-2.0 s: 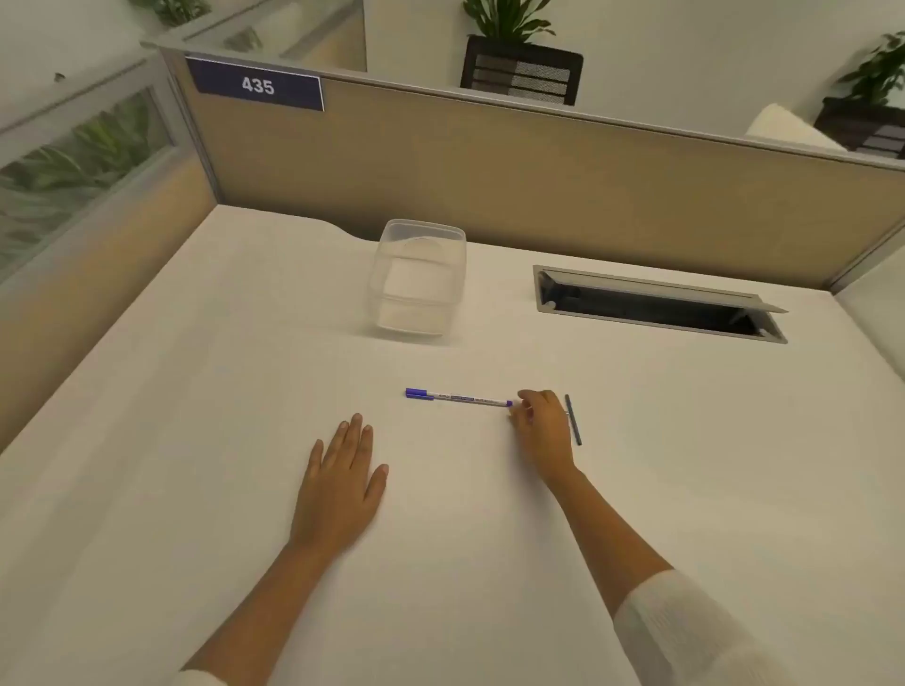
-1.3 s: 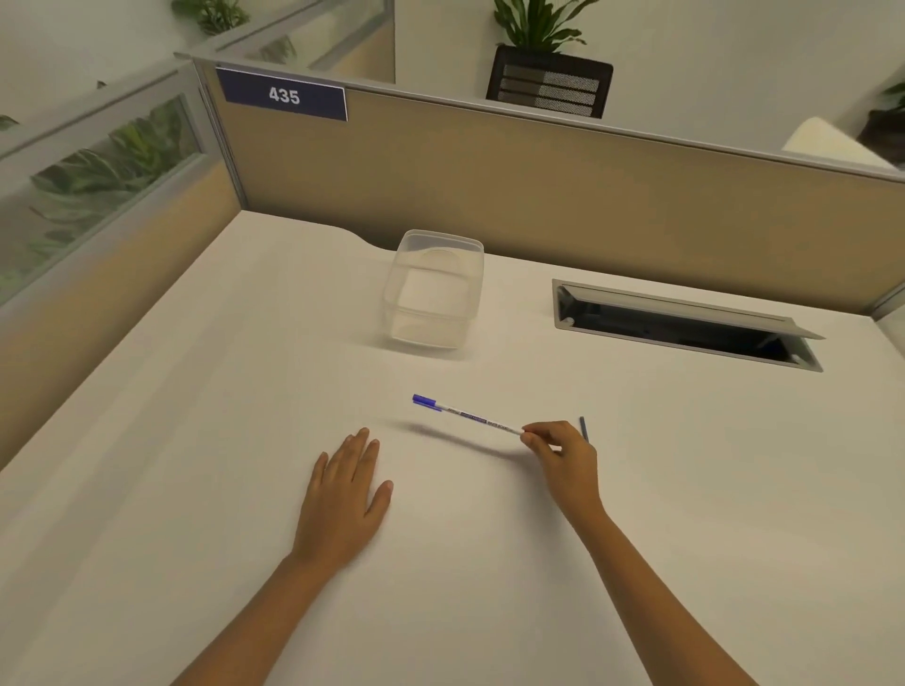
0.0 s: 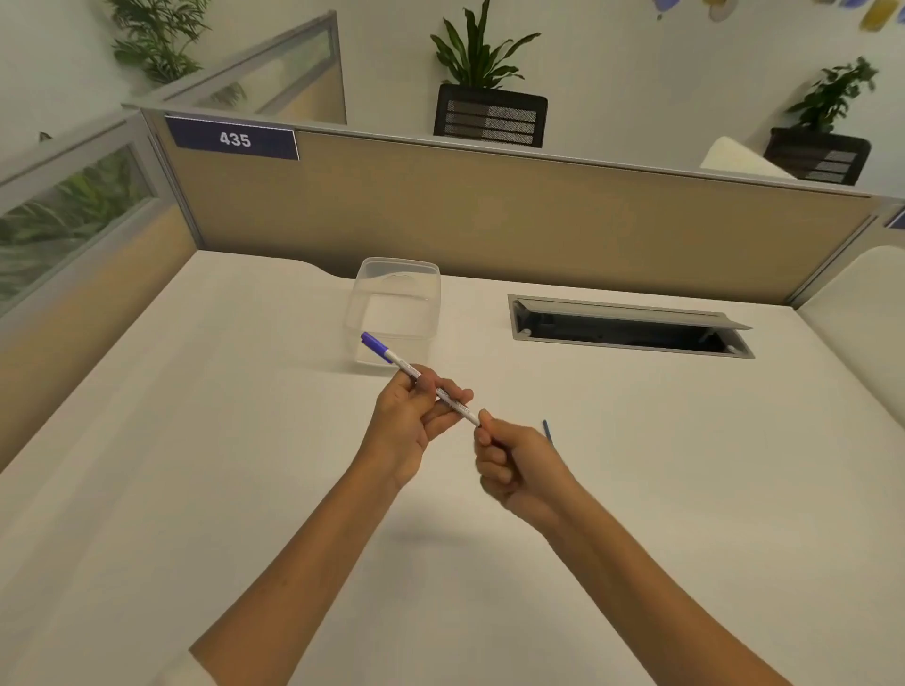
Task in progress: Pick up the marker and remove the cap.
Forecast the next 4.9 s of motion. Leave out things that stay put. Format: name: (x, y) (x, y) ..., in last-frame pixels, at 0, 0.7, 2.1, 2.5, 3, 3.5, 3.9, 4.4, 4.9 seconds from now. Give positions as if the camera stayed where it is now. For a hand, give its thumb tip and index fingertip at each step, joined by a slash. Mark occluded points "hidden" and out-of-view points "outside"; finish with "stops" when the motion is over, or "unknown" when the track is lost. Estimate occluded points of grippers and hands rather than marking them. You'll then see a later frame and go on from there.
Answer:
white marker with blue cap: (423, 380) (418, 376) (384, 397) (357, 399) (339, 400) (366, 390) (375, 393) (388, 391) (386, 390)
small blue end cap: hidden hidden hidden (436, 420) (418, 422) (439, 413) (455, 406) (466, 401) (464, 401)
left hand: (431, 370)/(441, 380) (424, 364)/(437, 366) (395, 386)/(410, 388) (366, 388)/(378, 389) (346, 387)/(359, 388) (370, 383)/(386, 377) (378, 386)/(393, 379) (388, 382)/(405, 376) (389, 382)/(406, 380)
right hand: (480, 417)/(488, 443) (488, 387)/(494, 416) (460, 412)/(465, 420) (433, 397)/(420, 446) (421, 398)/(411, 450) (451, 386)/(441, 420) (453, 404)/(453, 405) (455, 404)/(457, 400) (456, 389)/(463, 438)

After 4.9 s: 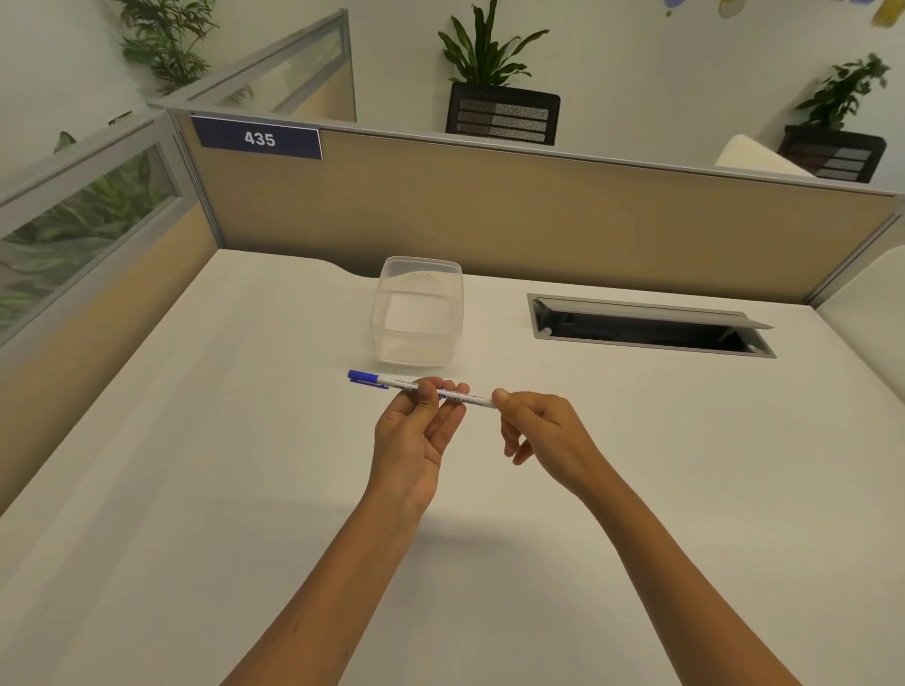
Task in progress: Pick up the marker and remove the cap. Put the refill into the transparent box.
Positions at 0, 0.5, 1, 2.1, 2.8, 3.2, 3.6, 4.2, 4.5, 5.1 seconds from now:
white marker with blue cap: (426, 389) (422, 392) (422, 391) (391, 403) (387, 434) (422, 362) (428, 389) (361, 397) (364, 423) (367, 425)
small blue end cap: (503, 401) (501, 401) (499, 401) (501, 403) (483, 423) stops
left hand: (430, 381)/(447, 379) (426, 383)/(443, 380) (423, 382)/(440, 378) (400, 398)/(412, 392) (399, 431)/(402, 430) (428, 369)/(429, 367) (428, 395)/(434, 397) (371, 396)/(373, 396) (376, 423)/(381, 426) (372, 422)/(381, 427)
right hand: (497, 389)/(504, 437) (495, 400)/(496, 401) (488, 403)/(490, 397) (521, 401)/(514, 395) (500, 432)/(502, 418) (497, 431)/(504, 417) (499, 431)/(505, 419) (498, 431)/(506, 418) (502, 434)/(509, 420) (451, 428)/(444, 425)

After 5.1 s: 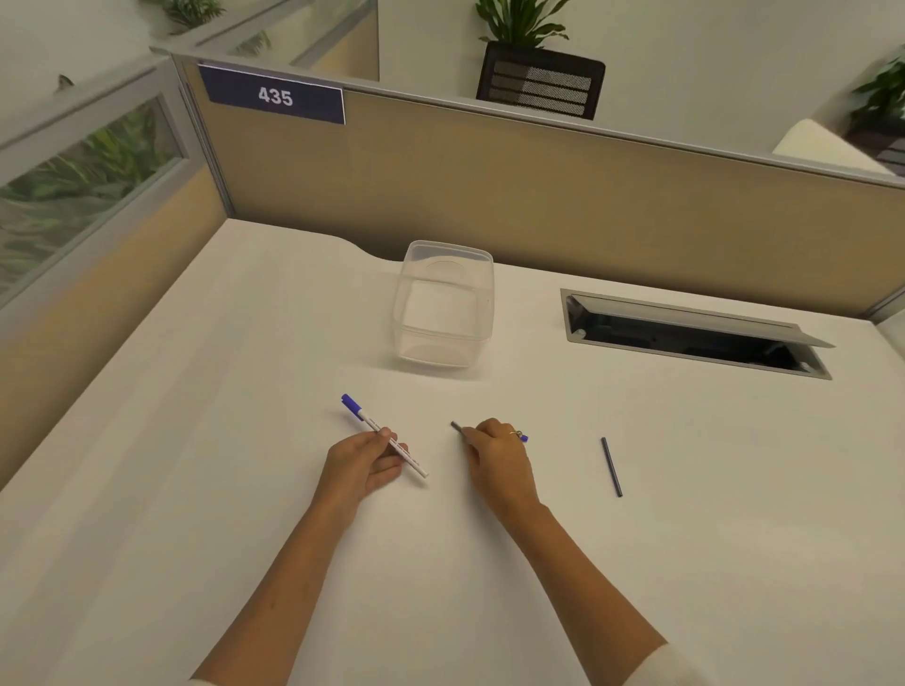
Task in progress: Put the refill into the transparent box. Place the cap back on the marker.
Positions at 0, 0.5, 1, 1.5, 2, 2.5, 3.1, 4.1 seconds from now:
white marker with blue cap: (383, 436) (360, 390) (362, 389) (364, 391) (359, 413) (355, 446) (422, 445) (446, 444)
thin dark blue refill: (464, 433) (463, 281) (444, 311) stops
thin dark blue refill: (611, 467) hidden hidden hidden hidden (618, 471) (568, 441) (544, 424)
left hand: (389, 432)/(398, 438) (378, 392)/(375, 386) (379, 392)/(377, 387) (382, 394)/(379, 389) (380, 416)/(377, 410) (376, 452)/(376, 444) (437, 446)/(444, 443) (460, 442)/(468, 436)
right hand: (475, 442)/(466, 437) (470, 293)/(465, 275) (450, 294)/(447, 292) (457, 280)/(457, 275) (566, 373)/(567, 367) (623, 477)/(619, 490) (581, 442)/(564, 432) (547, 420)/(563, 414)

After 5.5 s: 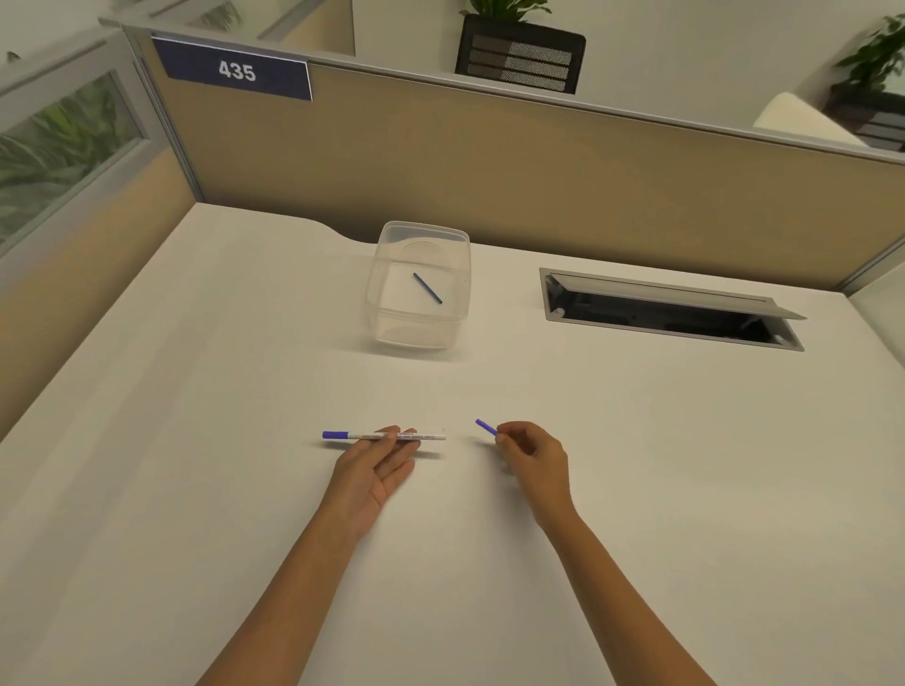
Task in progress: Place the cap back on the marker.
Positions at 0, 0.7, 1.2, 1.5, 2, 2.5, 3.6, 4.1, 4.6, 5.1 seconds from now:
white marker with blue cap: (383, 436) (383, 438) (396, 439) (403, 423) (413, 411) (417, 401) (421, 404) (417, 402) (420, 406) (431, 426)
small blue end cap: (488, 427) (455, 445) (461, 439) (476, 436) hidden hidden hidden (504, 426) hidden hidden
left hand: (396, 435)/(403, 429) (393, 438)/(401, 433) (402, 436)/(412, 435) (413, 416)/(423, 418) (424, 403)/(434, 406) (427, 394)/(436, 396) (432, 395)/(443, 394) (427, 393)/(437, 394) (433, 399)/(442, 400) (437, 422)/(449, 419)
right hand: (504, 439)/(496, 432) (471, 448)/(462, 443) (466, 437)/(469, 436) (483, 431)/(476, 450) (501, 427)/(493, 436) (508, 417)/(499, 433) (515, 421)/(510, 432) (499, 440)/(500, 435) (511, 433)/(504, 435) (514, 438)/(509, 433)

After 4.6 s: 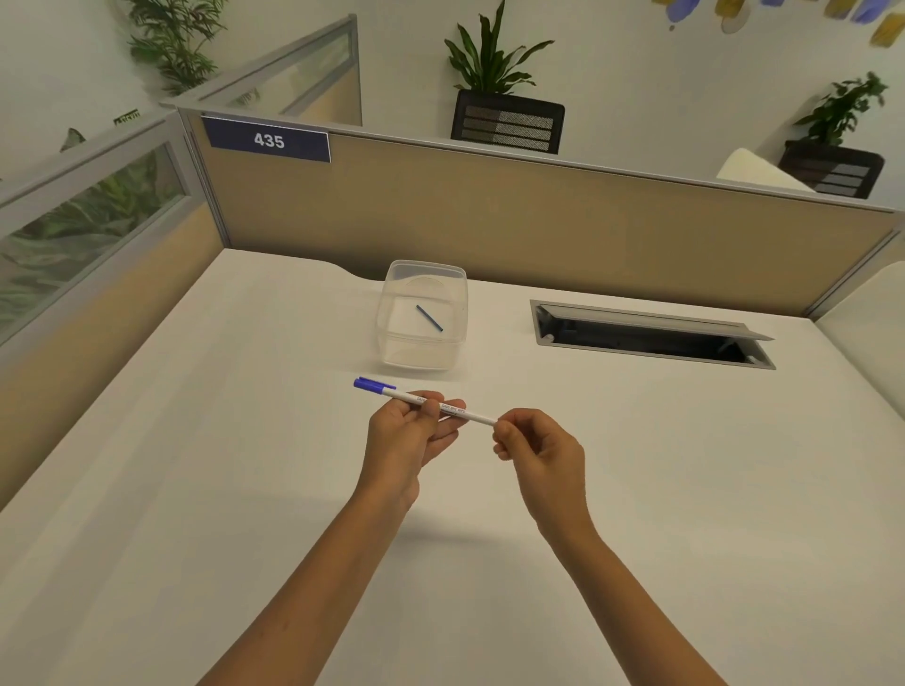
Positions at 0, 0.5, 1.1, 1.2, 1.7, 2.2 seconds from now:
white marker with blue cap: (426, 403) (435, 420) (445, 413) (454, 416) (463, 430) (459, 436)
left hand: (437, 397)/(444, 398) (440, 419)/(450, 415) (451, 406)/(461, 402) (423, 395)/(444, 406) (415, 427)/(420, 419) (411, 435)/(413, 432)
right hand: (503, 424)/(497, 426) (506, 428)/(501, 422) (518, 420)/(517, 416) (523, 425)/(522, 420) (524, 441)/(517, 431) (508, 441)/(504, 436)

